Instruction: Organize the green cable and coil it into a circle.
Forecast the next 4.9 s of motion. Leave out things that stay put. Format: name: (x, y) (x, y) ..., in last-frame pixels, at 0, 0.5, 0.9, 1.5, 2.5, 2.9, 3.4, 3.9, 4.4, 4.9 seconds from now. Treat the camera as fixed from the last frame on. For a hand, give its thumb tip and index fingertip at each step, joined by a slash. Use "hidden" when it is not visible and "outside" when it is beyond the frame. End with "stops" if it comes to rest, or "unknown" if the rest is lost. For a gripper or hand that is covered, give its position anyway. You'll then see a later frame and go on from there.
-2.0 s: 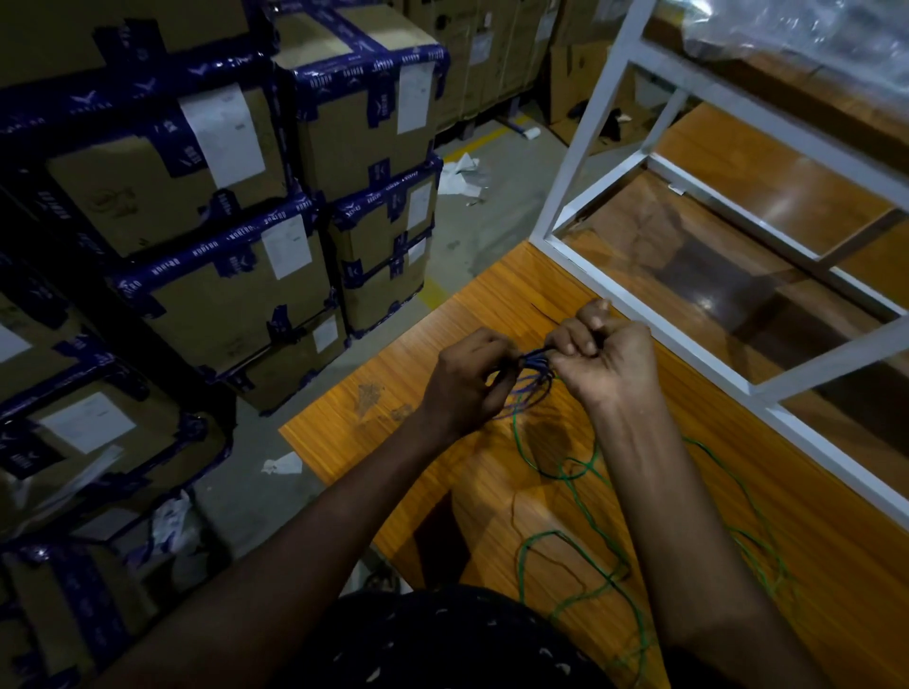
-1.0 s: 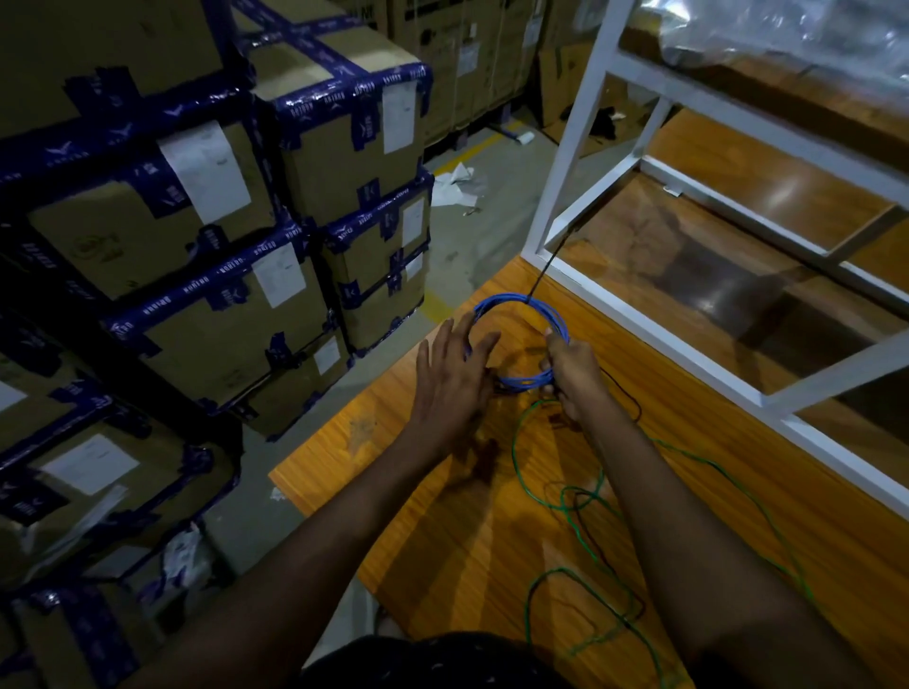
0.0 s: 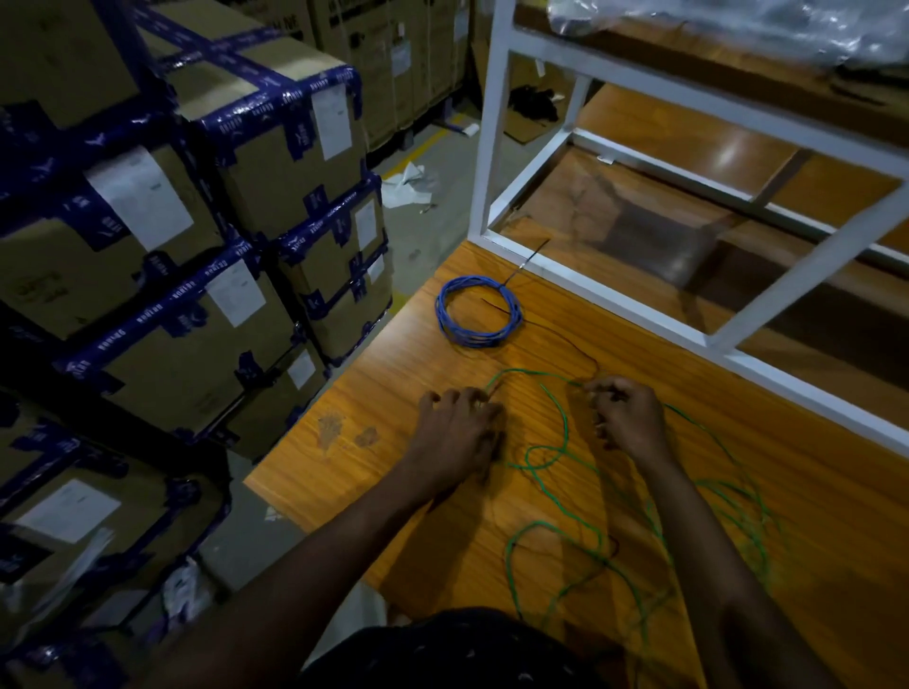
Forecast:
green cable: (582, 504) (601, 537) (600, 546) (592, 552) (593, 501) (571, 468) (722, 521) (723, 453) (676, 502) (646, 469)
left hand: (494, 440)/(495, 412) (468, 473)/(445, 468) (439, 456)/(425, 448) (462, 387)/(472, 415) (426, 230)/(451, 254) (462, 295)/(468, 327) (290, 171)/(302, 189) (401, 200)/(429, 220) (460, 222)/(488, 244) (561, 278)/(573, 314)
right hand: (597, 402)/(581, 395) (617, 485)/(635, 480) (596, 426)/(586, 410) (575, 320)/(558, 348) (564, 350)/(577, 350) (545, 291)/(583, 294) (727, 359)/(743, 379) (683, 389)/(748, 380) (627, 403)/(618, 392) (637, 277)/(645, 284)

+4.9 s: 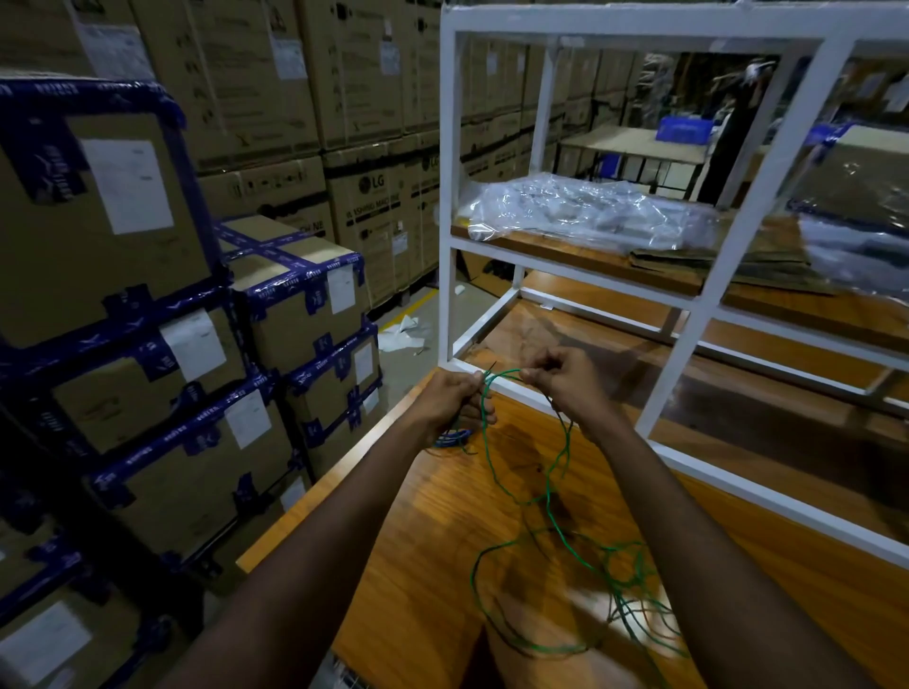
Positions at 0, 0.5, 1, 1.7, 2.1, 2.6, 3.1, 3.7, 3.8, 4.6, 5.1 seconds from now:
green cable: (551, 511) (524, 482) (538, 447) (525, 452) (521, 451) (496, 468) (431, 360) (424, 355) (433, 359) (506, 442) (487, 445)
left hand: (479, 375)/(488, 398) (467, 400)/(466, 417) (396, 342)/(397, 354) (423, 341)/(429, 357) (474, 375)/(477, 395) (478, 404)/(471, 422) (382, 330)/(381, 342) (388, 328)/(404, 341) (404, 333)/(418, 347) (483, 385)/(479, 404) (470, 395)/(467, 408)
right hand: (520, 370)/(523, 373) (567, 366)/(567, 373) (566, 445)/(571, 452) (541, 431)/(541, 436) (517, 359)/(528, 368) (543, 392)/(563, 396) (611, 466)/(630, 476) (605, 502)/(608, 499) (575, 499)/(577, 503) (546, 337)/(536, 352) (569, 361)/(562, 371)

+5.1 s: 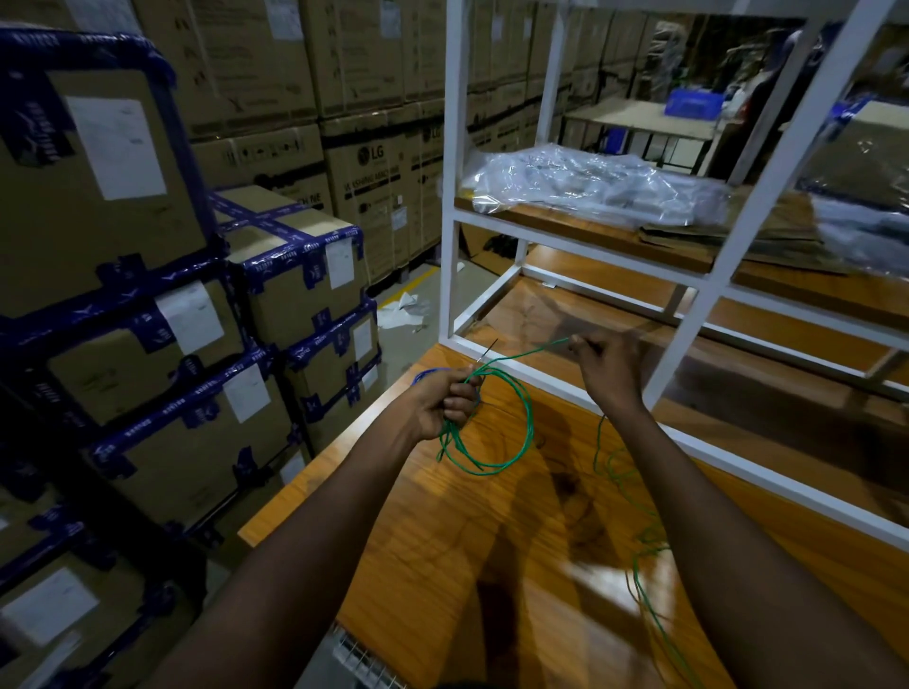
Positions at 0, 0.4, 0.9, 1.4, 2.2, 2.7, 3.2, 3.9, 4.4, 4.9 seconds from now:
green cable: (489, 422) (426, 342) (394, 341) (462, 370) (481, 432) (419, 353) (433, 371) (485, 429) (478, 432) (424, 347)
left hand: (472, 372)/(469, 384) (393, 323)/(385, 328) (356, 324)/(367, 302) (446, 334)/(454, 351) (475, 380)/(472, 398) (386, 339)/(376, 340) (410, 335)/(416, 348) (472, 378)/(474, 395) (470, 373)/(465, 391) (386, 335)/(387, 337)
right hand: (574, 339)/(566, 349) (595, 441)/(605, 458) (639, 454)/(648, 462) (546, 413)/(554, 423) (554, 342)/(557, 355) (581, 436)/(597, 448) (557, 430)/(568, 440) (506, 360)/(524, 373) (514, 373)/(532, 385) (616, 471)/(635, 487)

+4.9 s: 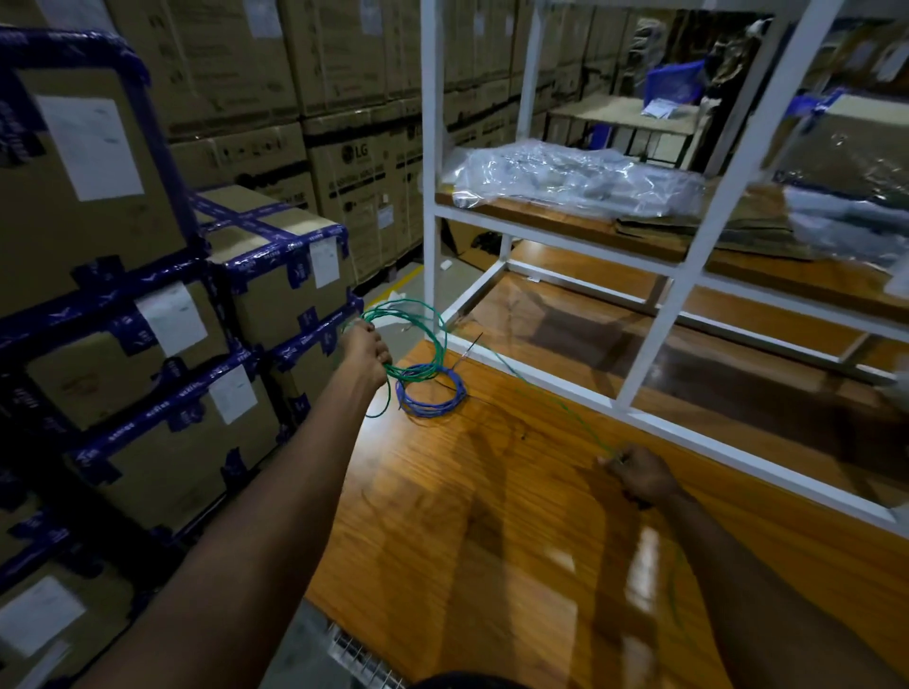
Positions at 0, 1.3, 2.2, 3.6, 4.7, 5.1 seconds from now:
green cable: (406, 341) (481, 417) (414, 332) (472, 418) (396, 329) (445, 374)
left hand: (369, 331)/(368, 332) (457, 365)/(460, 384) (370, 316)/(376, 325) (459, 367)/(454, 387) (368, 307)/(380, 319) (440, 336)/(446, 358)
right hand: (598, 458)/(617, 473) (507, 334)/(511, 346) (594, 438)/(614, 443) (530, 338)/(549, 352) (602, 449)/(613, 459) (509, 374)/(515, 382)

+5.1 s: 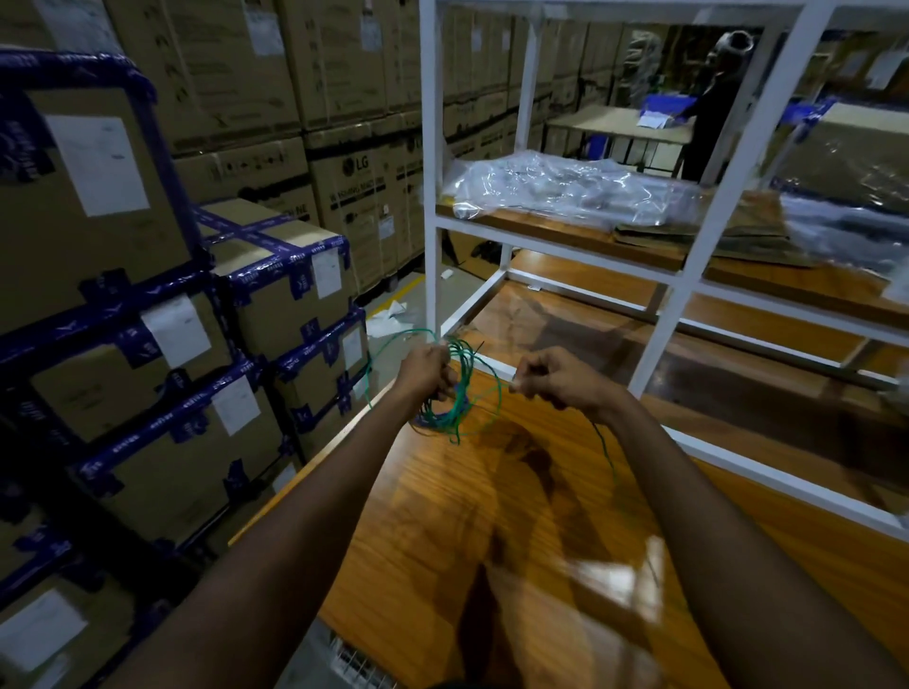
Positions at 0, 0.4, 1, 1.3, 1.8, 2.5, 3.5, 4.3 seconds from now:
green cable: (449, 384) (478, 416) (464, 412) (408, 348) (440, 363) (492, 431) (429, 360) (477, 409)
left hand: (443, 346)/(449, 368) (463, 371)/(464, 392) (437, 359)/(429, 374) (369, 331)/(372, 341) (424, 333)/(428, 347) (480, 383)/(477, 401) (403, 327)/(409, 340) (475, 369)/(476, 387)
right hand: (513, 383)/(519, 391) (512, 347)/(520, 357) (546, 392)/(560, 402) (601, 468)/(618, 476) (540, 429)/(552, 434) (519, 337)/(529, 353) (597, 461)/(603, 467) (508, 345)/(509, 364)

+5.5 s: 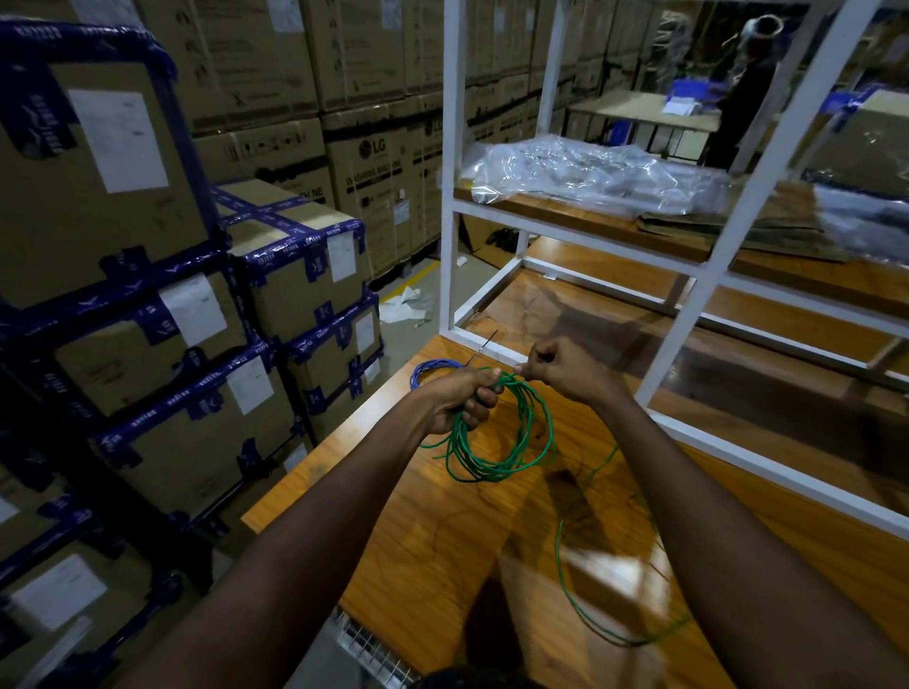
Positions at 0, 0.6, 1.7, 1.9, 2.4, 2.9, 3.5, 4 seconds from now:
green cable: (498, 426) (475, 377) (495, 401) (508, 408) (498, 402) (443, 340) (467, 354) (491, 412)
left hand: (498, 372)/(493, 390) (453, 336)/(445, 347) (491, 358)/(488, 375) (495, 363)/(492, 378) (484, 351)/(475, 368) (400, 312)/(407, 323) (456, 317)/(459, 336) (498, 372)/(492, 388)
right hand: (513, 372)/(537, 383) (581, 401)/(586, 422) (528, 336)/(528, 345) (534, 328)/(531, 338) (545, 353)/(554, 363) (623, 429)/(621, 440) (570, 461)/(576, 468) (539, 363)/(544, 379)

